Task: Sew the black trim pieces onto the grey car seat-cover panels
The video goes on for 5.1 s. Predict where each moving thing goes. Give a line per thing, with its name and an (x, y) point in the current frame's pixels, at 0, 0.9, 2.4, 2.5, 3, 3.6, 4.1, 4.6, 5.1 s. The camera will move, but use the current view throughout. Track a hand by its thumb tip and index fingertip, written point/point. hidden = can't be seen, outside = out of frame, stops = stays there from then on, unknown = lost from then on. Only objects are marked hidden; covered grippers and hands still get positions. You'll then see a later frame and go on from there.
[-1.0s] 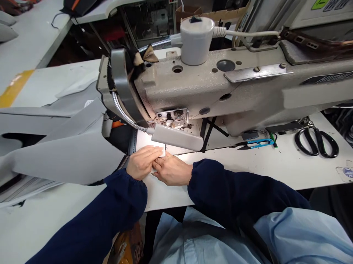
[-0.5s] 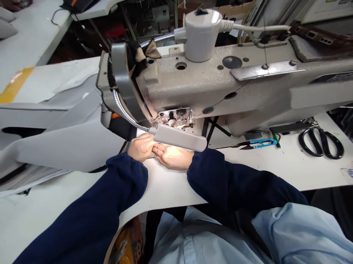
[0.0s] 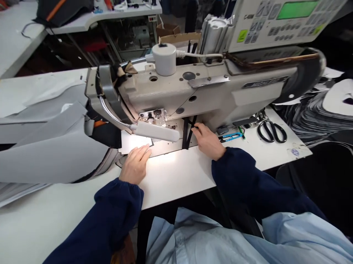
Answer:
grey and black seat cover with orange stripe: (52, 145) (43, 157) (43, 157) (43, 157) (43, 157) (43, 157) (29, 152) (31, 150) (35, 142)
short black trim strips: (191, 131) (187, 133) (166, 163) (166, 162) (166, 160) (140, 144) hidden hidden hidden
left hand: (143, 159)/(154, 149) (184, 149)/(185, 139) (168, 153)/(166, 155) (166, 153)/(166, 155) (167, 159)/(166, 159) (137, 146)/(136, 148) (141, 138)/(142, 140) (142, 149)/(144, 139) (130, 143)/(143, 139)
right hand: (201, 136)/(193, 129) (196, 130)/(194, 131) (167, 176)/(170, 181) (167, 175)/(170, 181) (168, 169)/(169, 176) (146, 147)/(146, 149) (150, 155)/(150, 154) (150, 157)/(148, 153) (148, 155)/(147, 152)

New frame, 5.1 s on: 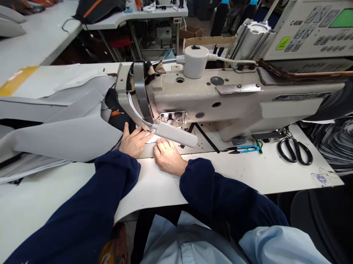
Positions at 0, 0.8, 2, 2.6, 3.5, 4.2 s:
grey and black seat cover with orange stripe: (65, 128) outside outside outside (55, 161) (64, 163)
left hand: (142, 139)/(154, 137) (125, 108)/(130, 111) (71, 209)/(78, 189) (96, 186)/(110, 168) (142, 145)/(144, 147) (140, 152)/(143, 147)
right hand: (157, 154)/(156, 150) (157, 156)/(150, 154) (84, 209)/(84, 189) (108, 198)/(115, 186) (131, 172)/(134, 173) (122, 188)/(120, 189)

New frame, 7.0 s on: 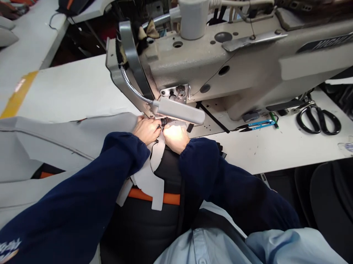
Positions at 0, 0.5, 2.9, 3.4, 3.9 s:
grey and black seat cover with orange stripe: (124, 194) (126, 192) (82, 158) (93, 162) (95, 134)
right hand: (168, 132)/(169, 132) (167, 141)/(163, 139) (172, 136)/(170, 135) (176, 135)/(171, 134) (177, 138)/(174, 140)

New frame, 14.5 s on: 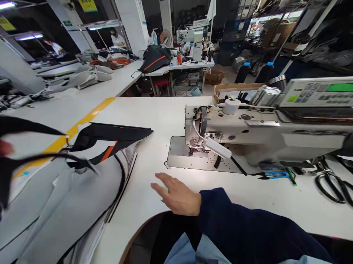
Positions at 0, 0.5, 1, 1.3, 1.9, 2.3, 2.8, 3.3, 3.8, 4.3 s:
grey and black seat cover with orange stripe: (72, 187) (114, 189) (122, 185) (129, 179) (127, 174) (128, 173) (134, 171) (140, 171) (142, 172) (147, 167)
curved black trim piece with grey backing: (200, 176) (117, 171) (124, 167) (144, 156) (145, 145) (147, 143) (153, 145) (157, 146) (159, 145) (162, 139)
right hand: (165, 199)/(150, 184) (158, 174)/(153, 164) (172, 177)/(168, 174) (171, 182)/(169, 176) (166, 175)/(164, 173) (166, 174)/(165, 174) (175, 177)/(175, 181) (179, 180)/(180, 184) (179, 181)/(179, 184) (186, 173)/(184, 174)

